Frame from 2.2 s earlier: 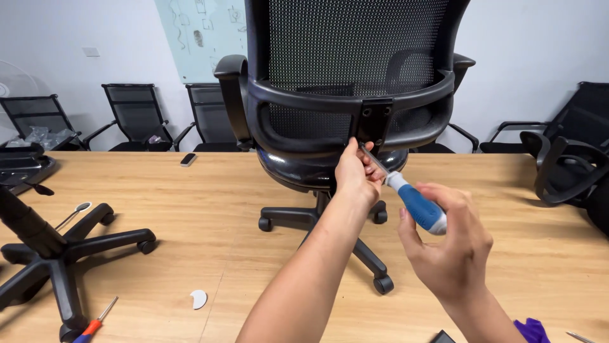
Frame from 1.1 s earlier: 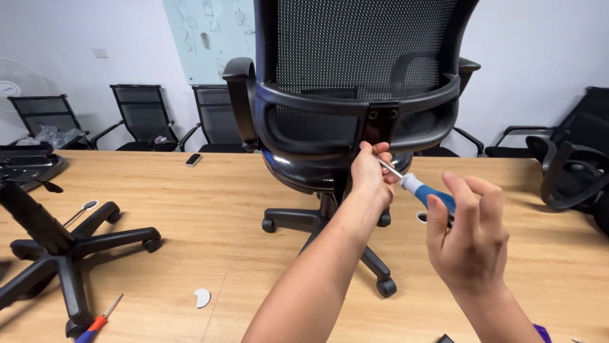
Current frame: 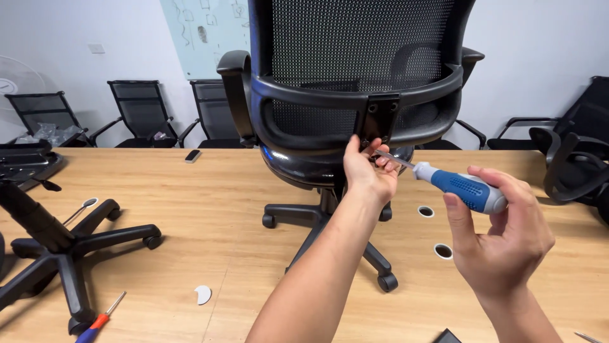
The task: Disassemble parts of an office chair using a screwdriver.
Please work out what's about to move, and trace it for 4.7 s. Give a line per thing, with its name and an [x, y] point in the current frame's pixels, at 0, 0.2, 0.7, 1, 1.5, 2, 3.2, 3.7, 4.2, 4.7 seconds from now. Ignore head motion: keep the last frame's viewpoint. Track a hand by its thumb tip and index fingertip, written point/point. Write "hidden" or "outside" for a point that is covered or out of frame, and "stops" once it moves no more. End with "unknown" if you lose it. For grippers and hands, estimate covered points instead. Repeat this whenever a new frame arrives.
blue and grey screwdriver: [442, 179] [446, 179] [449, 179] [477, 175] [443, 176] [444, 177] [426, 187] [427, 195] [430, 194] [432, 193]
left hand: [354, 139]/[375, 143] [352, 144]/[373, 146] [354, 137]/[370, 149] [374, 167]/[384, 157] [356, 160]/[364, 154] [368, 150]/[383, 157] [391, 145]/[394, 161] [399, 147]/[406, 162] [379, 150]/[392, 156] [380, 142]/[395, 146]
right hand: [451, 188]/[484, 172] [455, 187]/[490, 171] [458, 189]/[495, 175] [486, 187]/[530, 173] [448, 188]/[485, 173] [453, 188]/[488, 179] [437, 213]/[435, 189] [414, 209]/[436, 193] [424, 205]/[443, 195] [426, 205]/[445, 195]

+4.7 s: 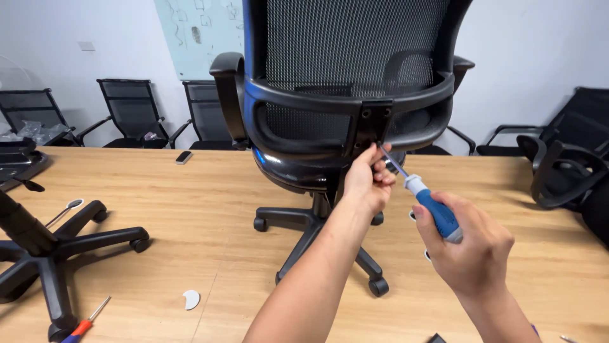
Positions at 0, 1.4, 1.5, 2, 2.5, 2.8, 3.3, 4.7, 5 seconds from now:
blue and grey screwdriver: [423, 196] [418, 189] [417, 187] [419, 190] [420, 190] [416, 192] [422, 195] [412, 185] [414, 186]
left hand: [373, 145]/[387, 148] [364, 149]/[378, 145] [366, 150]/[378, 145] [364, 148]/[375, 144] [363, 148]/[376, 142] [365, 145]/[379, 146] [363, 154]/[378, 149] [372, 136]/[380, 147] [368, 145]/[383, 145]
right hand: [417, 208]/[436, 198] [422, 203]/[440, 179] [423, 211]/[434, 185] [421, 208]/[439, 187] [424, 208]/[442, 195] [417, 209]/[435, 190] [412, 210]/[448, 198] [420, 211]/[424, 197] [410, 205]/[439, 189]

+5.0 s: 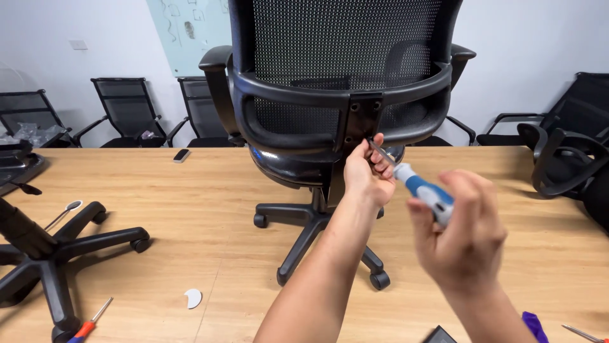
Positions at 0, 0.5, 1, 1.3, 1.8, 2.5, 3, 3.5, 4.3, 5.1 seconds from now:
blue and grey screwdriver: [412, 182] [406, 183] [406, 185] [408, 182] [417, 188] [410, 191] [449, 189] [435, 197] [466, 305] [478, 342]
small black screws: hidden hidden hidden hidden hidden hidden [361, 200] [331, 214] [401, 309] [444, 327]
left hand: [364, 139]/[380, 139] [361, 133]/[374, 137] [362, 133]/[372, 140] [365, 142]/[382, 140] [362, 142]/[380, 140] [368, 148]/[376, 149] [363, 179]/[368, 179] [332, 197]/[337, 189] [405, 294]/[408, 300] [452, 333]/[454, 332]
right hand: [408, 203]/[438, 185] [384, 210]/[422, 178] [407, 206]/[410, 204] [405, 204]/[425, 189] [421, 206]/[436, 178] [410, 210]/[426, 202] [461, 187]/[502, 173] [466, 201]/[470, 204] [459, 318]/[457, 303] outside

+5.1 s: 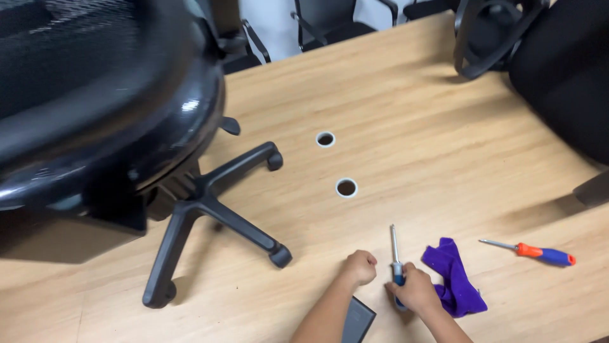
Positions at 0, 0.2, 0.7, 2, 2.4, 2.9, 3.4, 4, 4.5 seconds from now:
blue and grey screwdriver: [397, 269] [391, 257] [395, 270] hidden hidden hidden [422, 295] stops
black mesh chair backrest: [81, 62] [81, 62] [81, 62] outside outside outside outside [417, 121] [396, 174]
small black screws: [359, 271] [370, 266] [371, 275] hidden hidden hidden [397, 298] stops
left hand: [373, 267]/[375, 264] [376, 276]/[373, 254] [363, 281]/[360, 259] [46, 185]/[72, 192] [23, 197]/[47, 217] [39, 216]/[58, 234] [64, 162]/[71, 183] [111, 159]/[68, 152] [138, 185]/[66, 189]
right hand: [387, 286]/[403, 276] [384, 274]/[395, 251] [389, 281]/[392, 254] outside/[5, 21] outside outside outside [464, 196]/[464, 191] [425, 216]/[426, 210]

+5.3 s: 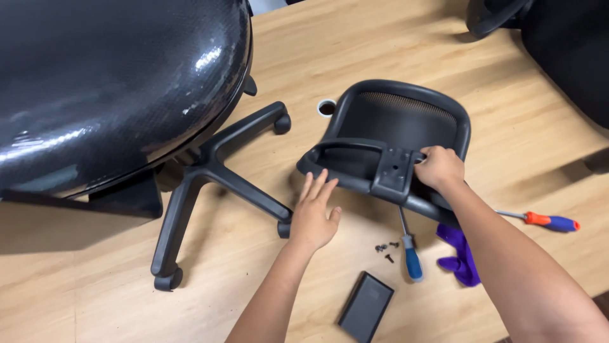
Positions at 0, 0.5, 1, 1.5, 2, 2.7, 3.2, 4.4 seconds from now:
black mesh chair backrest: [392, 148] [388, 114] [400, 99] [396, 121] stops
office chair seat with armrests and wheeled base: [143, 124] [143, 124] [143, 124] [143, 124] [120, 84] [126, 93] [109, 113] [97, 121]
left hand: [338, 210]/[336, 180] [354, 224]/[355, 186] [337, 201]/[333, 172] [202, 169]/[193, 152] outside [90, 253]/[77, 209] [36, 250]/[7, 219] [132, 239]/[108, 206]
right hand: [416, 164]/[419, 154] [416, 144]/[420, 132] [405, 147]/[409, 122] [272, 105]/[255, 71] [204, 149]/[157, 103] [142, 123]/[162, 164] [202, 118]/[171, 124] [234, 143]/[241, 99]

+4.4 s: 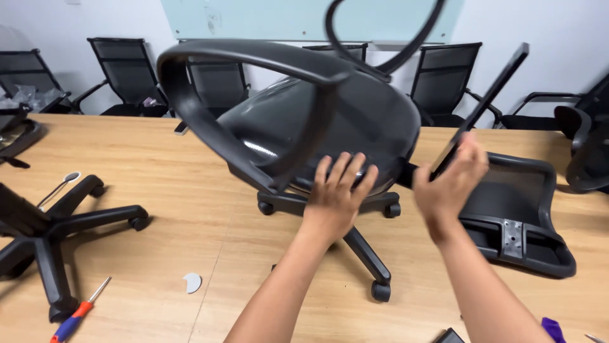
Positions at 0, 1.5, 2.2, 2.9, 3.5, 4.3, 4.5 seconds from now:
office chair seat with armrests and wheeled base: [324, 143] [334, 140] [347, 132] [346, 152] [347, 146] [328, 131] [324, 134]
left hand: [354, 198]/[374, 168] [307, 192]/[302, 153] [316, 204]/[312, 193] [330, 273]/[315, 254] [334, 279]/[320, 263] [315, 326]/[299, 320] [307, 328]/[291, 304]
right hand: [431, 164]/[471, 134] [395, 185]/[416, 148] [373, 179]/[359, 134] [372, 164]/[354, 146] [374, 158]/[355, 136] [402, 102]/[366, 64] [383, 101]/[343, 68]

